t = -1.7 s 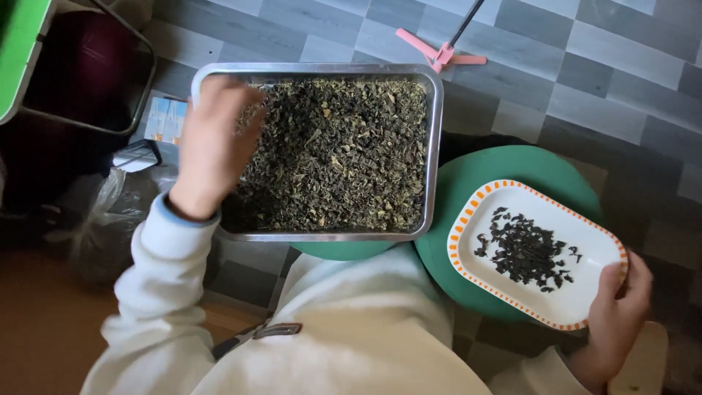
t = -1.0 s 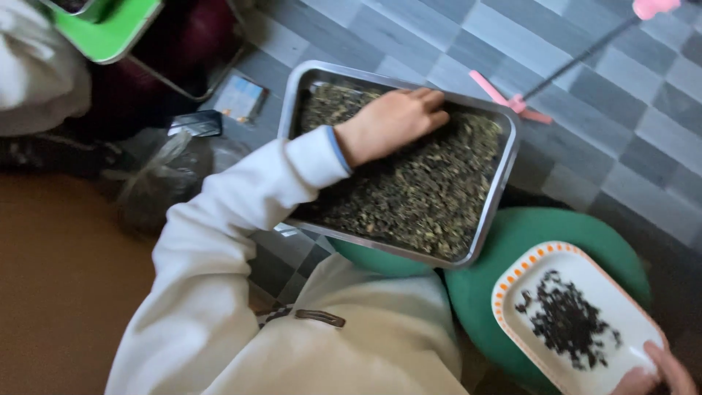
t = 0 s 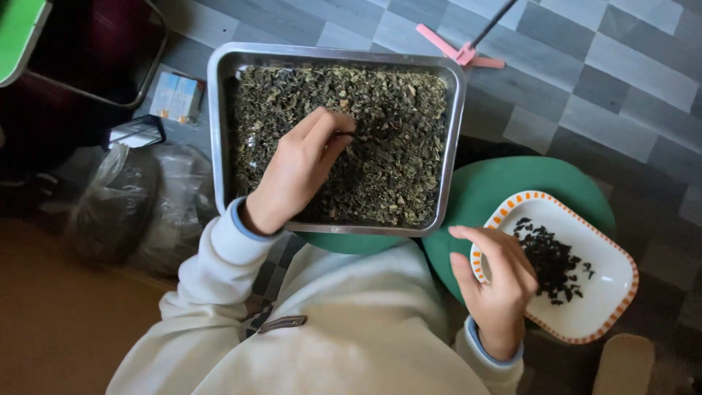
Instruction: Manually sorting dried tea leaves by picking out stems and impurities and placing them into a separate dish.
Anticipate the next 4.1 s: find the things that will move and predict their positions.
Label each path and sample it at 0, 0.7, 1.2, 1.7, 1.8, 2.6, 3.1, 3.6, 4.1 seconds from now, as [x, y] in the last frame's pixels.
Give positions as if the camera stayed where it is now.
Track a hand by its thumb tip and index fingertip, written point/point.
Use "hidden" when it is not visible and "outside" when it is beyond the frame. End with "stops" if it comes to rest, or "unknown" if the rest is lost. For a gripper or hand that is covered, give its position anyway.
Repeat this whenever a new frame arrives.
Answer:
dark tea stem piece: [347, 134] [409, 196] [454, 229] [580, 282] [582, 281] hidden hidden hidden hidden
dark tea stem piece: hidden hidden hidden hidden hidden hidden [414, 219] [423, 222] [591, 275]
left hand: [348, 137]/[349, 133] [401, 198]/[412, 197] [414, 218]/[414, 211] [382, 121]/[380, 112] [382, 113]/[393, 103] [386, 124]/[386, 124] [407, 220]/[406, 221] [414, 226]/[417, 225] [364, 140]/[382, 125]
right hand: [458, 251]/[459, 232] [406, 195]/[409, 198] [460, 228]/[461, 227] [583, 285]/[588, 286] [584, 285]/[587, 285] [481, 249]/[489, 245] [409, 221]/[415, 213] [428, 225]/[426, 224] [588, 288]/[596, 277]

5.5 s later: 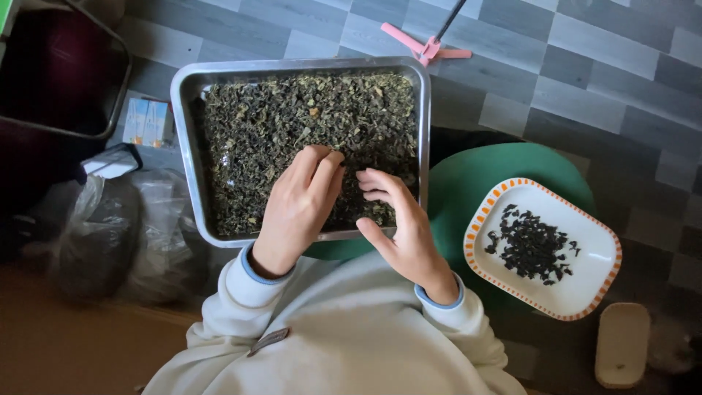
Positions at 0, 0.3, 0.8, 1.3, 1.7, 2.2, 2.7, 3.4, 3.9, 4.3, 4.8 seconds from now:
small dried tea leaf with stem: [342, 163] [338, 161] [353, 167] [359, 178] [364, 186] [363, 187] [371, 194] [377, 201] [362, 203] [358, 220] [351, 264]
left hand: [339, 165]/[341, 159] [333, 164]/[334, 156] [345, 171]/[350, 163] [354, 177]/[353, 170] [362, 187]/[362, 182] [359, 185]/[364, 175] [366, 195]/[367, 194] [358, 199]/[357, 204] [357, 200]/[348, 211] [364, 219]/[345, 223] [356, 287]/[345, 246]
right hand: [359, 216]/[367, 169] [345, 213]/[353, 164] [354, 212]/[361, 165] [360, 202]/[360, 167] [368, 192]/[369, 178] [372, 194]/[371, 186] [380, 196]/[378, 190] [386, 200]/[388, 198] [372, 204]/[367, 199] [365, 217]/[360, 218] [353, 265]/[354, 269]

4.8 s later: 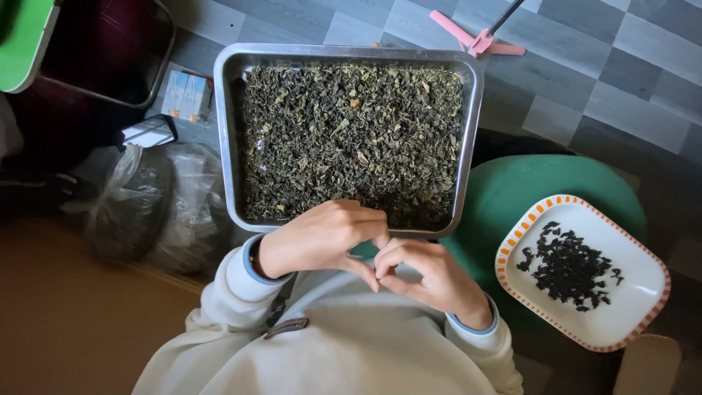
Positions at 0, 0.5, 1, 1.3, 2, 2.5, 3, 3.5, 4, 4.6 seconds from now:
dark tea stem piece: hidden hidden hidden hidden [290, 91] [338, 150] [389, 213] [500, 235] [603, 276] hidden
left hand: [379, 296]/[371, 250] [285, 99]/[291, 100] [281, 89]/[289, 82] [286, 89]/[288, 85] [284, 94]/[279, 91] [367, 198]/[373, 199] [385, 214]/[387, 212] [293, 122]/[289, 115] [285, 112]/[283, 104] [297, 127]/[298, 124]
right hand: [377, 271]/[378, 275] [537, 248]/[533, 250] [596, 263]/[595, 264] [599, 265]/[596, 266] [549, 250]/[547, 253] [394, 221]/[395, 209] [392, 209]/[391, 208] [500, 232]/[508, 235] [610, 278]/[614, 277] [539, 246]/[538, 246]

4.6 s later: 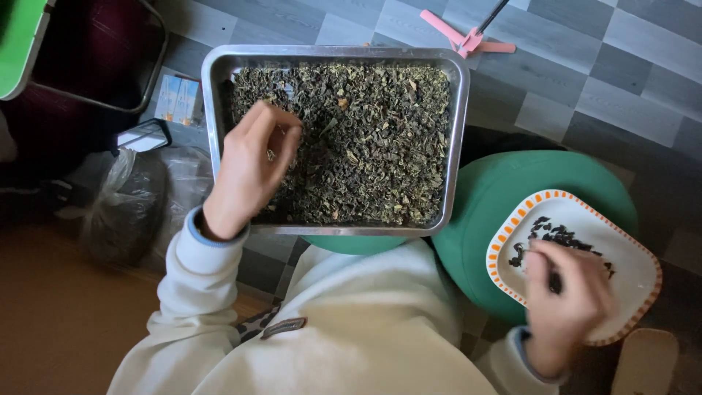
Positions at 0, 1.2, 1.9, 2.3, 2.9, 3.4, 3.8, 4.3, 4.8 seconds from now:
left hand: [293, 129]/[294, 127] [332, 166]/[323, 161] [339, 150]/[335, 144] [338, 148]/[333, 149] [355, 165]/[353, 149] [360, 170]/[369, 152] [365, 173]/[366, 155] [368, 173]/[367, 166] [399, 203]/[398, 177]
right hand: [537, 244]/[536, 243] [582, 247]/[572, 247] [581, 252]/[574, 247] [563, 246]/[556, 242] [405, 217]/[388, 172] [400, 182]/[368, 158] [414, 180]/[377, 158] [418, 183]/[378, 160] [425, 184]/[392, 178]

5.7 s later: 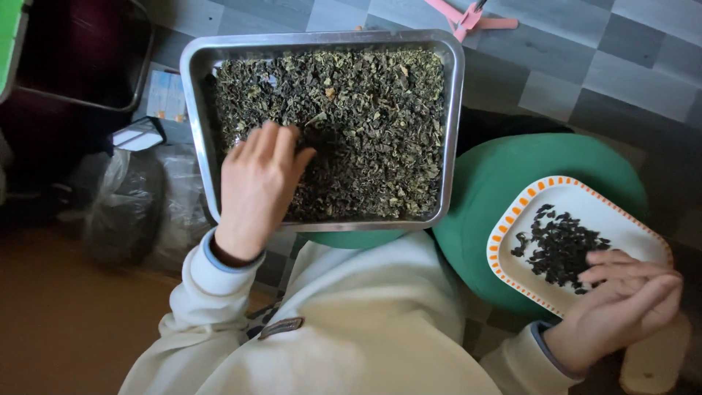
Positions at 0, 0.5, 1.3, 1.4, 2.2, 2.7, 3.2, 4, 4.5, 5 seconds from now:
dark tea stem piece: hidden hidden hidden hidden hidden hidden hidden [338, 134] [401, 221] [417, 228]
left hand: [312, 150]/[293, 141] [363, 171]/[332, 102] [312, 153]/[341, 122] [323, 155]/[339, 124] [316, 108]/[327, 90] [311, 125]/[328, 111] [327, 132]/[322, 128] [340, 137]/[333, 131] [362, 201]/[366, 202] [359, 207]/[364, 203]
right hand: [675, 278]/[625, 277] [627, 269]/[600, 275] [604, 264]/[580, 266] [602, 263]/[578, 266] [588, 260]/[569, 262] [568, 250]/[551, 253] [546, 248]/[532, 251] [522, 248]/[501, 257] [403, 222]/[403, 212] [424, 230]/[425, 228]

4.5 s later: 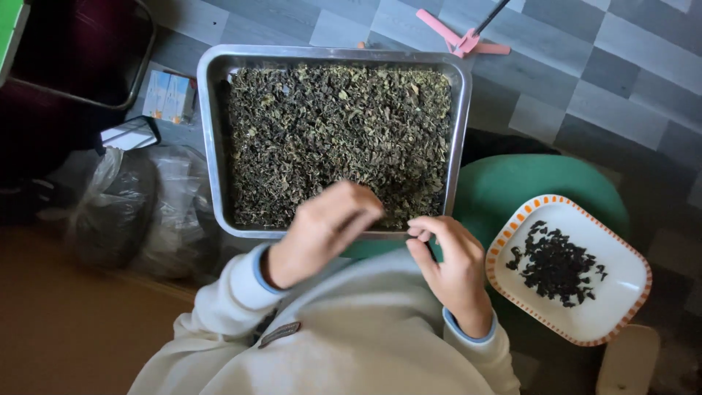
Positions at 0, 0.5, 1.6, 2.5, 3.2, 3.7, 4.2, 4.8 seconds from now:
dark tea stem piece: [410, 234] [423, 241] hidden hidden hidden hidden hidden hidden
dark tea stem piece: hidden hidden hidden [418, 241] [420, 252] [574, 265] stops
left hand: [377, 213]/[381, 214] [376, 219]/[381, 215] [348, 161]/[353, 154] [399, 247]/[412, 241] [398, 247]/[415, 240] [307, 223]/[294, 148] [284, 197]/[309, 152] [337, 140]/[361, 116]
right hand: [412, 235]/[412, 225] [430, 243]/[431, 240] [494, 259]/[490, 245] [420, 241]/[422, 240] [427, 251]/[428, 247] [581, 265]/[574, 267] stops

